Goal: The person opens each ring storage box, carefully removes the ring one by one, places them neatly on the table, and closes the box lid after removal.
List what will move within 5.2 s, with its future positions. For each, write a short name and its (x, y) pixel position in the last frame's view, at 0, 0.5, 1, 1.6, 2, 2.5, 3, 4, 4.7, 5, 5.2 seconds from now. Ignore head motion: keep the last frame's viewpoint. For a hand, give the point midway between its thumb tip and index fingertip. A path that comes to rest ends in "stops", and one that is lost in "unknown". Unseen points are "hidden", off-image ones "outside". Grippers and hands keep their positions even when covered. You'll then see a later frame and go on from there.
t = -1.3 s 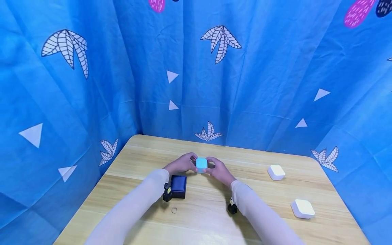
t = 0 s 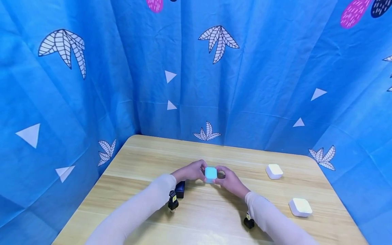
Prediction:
turquoise ring box: (211, 174) (213, 178) (213, 180) (212, 186) stops
left hand: (205, 176) (207, 180) (207, 182) (206, 188) (206, 189) stops
right hand: (211, 176) (213, 179) (213, 182) (212, 188) (212, 190) (212, 189) (212, 189) (212, 188) (212, 186) stops

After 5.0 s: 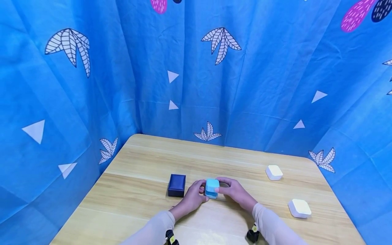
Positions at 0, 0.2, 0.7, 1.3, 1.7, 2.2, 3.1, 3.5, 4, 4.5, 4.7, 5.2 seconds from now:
right hand: (213, 184) (214, 184) (214, 180) (214, 181) (220, 178) (221, 185) (211, 192) stops

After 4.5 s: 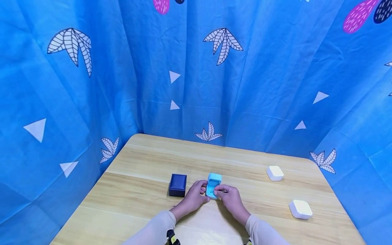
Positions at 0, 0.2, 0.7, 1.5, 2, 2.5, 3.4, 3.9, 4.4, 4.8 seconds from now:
thin metal ring: (213, 192) (213, 192) (214, 192) (214, 198) (211, 207) (210, 211) stops
right hand: (212, 192) (212, 192) (212, 191) (212, 196) (210, 205) (208, 210) (207, 212) (207, 210) (209, 202) (212, 195)

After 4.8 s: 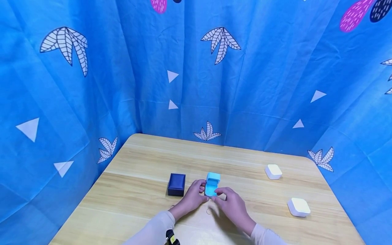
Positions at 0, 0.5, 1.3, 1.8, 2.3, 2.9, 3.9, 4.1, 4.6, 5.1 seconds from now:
right hand: (211, 196) (215, 183) (215, 173) (214, 175) (213, 177) (212, 178) (212, 184) (211, 186) stops

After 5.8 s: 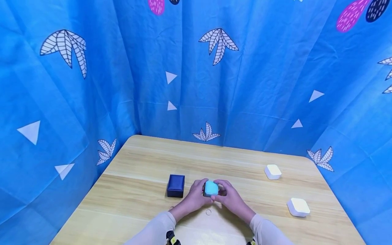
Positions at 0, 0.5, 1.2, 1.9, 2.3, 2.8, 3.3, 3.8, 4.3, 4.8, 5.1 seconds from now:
left hand: (209, 190) (213, 185) (229, 180) (254, 190) (268, 195) (281, 201) (291, 203) (296, 204) (298, 206) (294, 207) (293, 206)
right hand: (210, 190) (217, 183) (244, 181) (268, 184) (284, 188) (301, 191) (308, 201) (307, 208) (305, 208) (302, 207) (300, 207)

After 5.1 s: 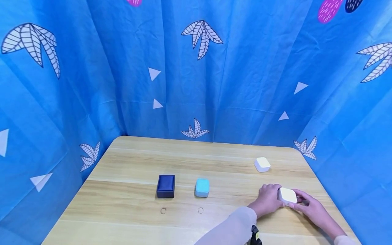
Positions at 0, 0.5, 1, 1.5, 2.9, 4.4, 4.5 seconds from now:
white ring box: (287, 196) (282, 196) (275, 195) (265, 194) (240, 189) (234, 186) (234, 186)
left hand: (283, 198) (278, 197) (270, 196) (259, 194) (235, 190) (225, 185) (225, 185)
right hand: (289, 198) (285, 197) (276, 196) (266, 194) (241, 190) stops

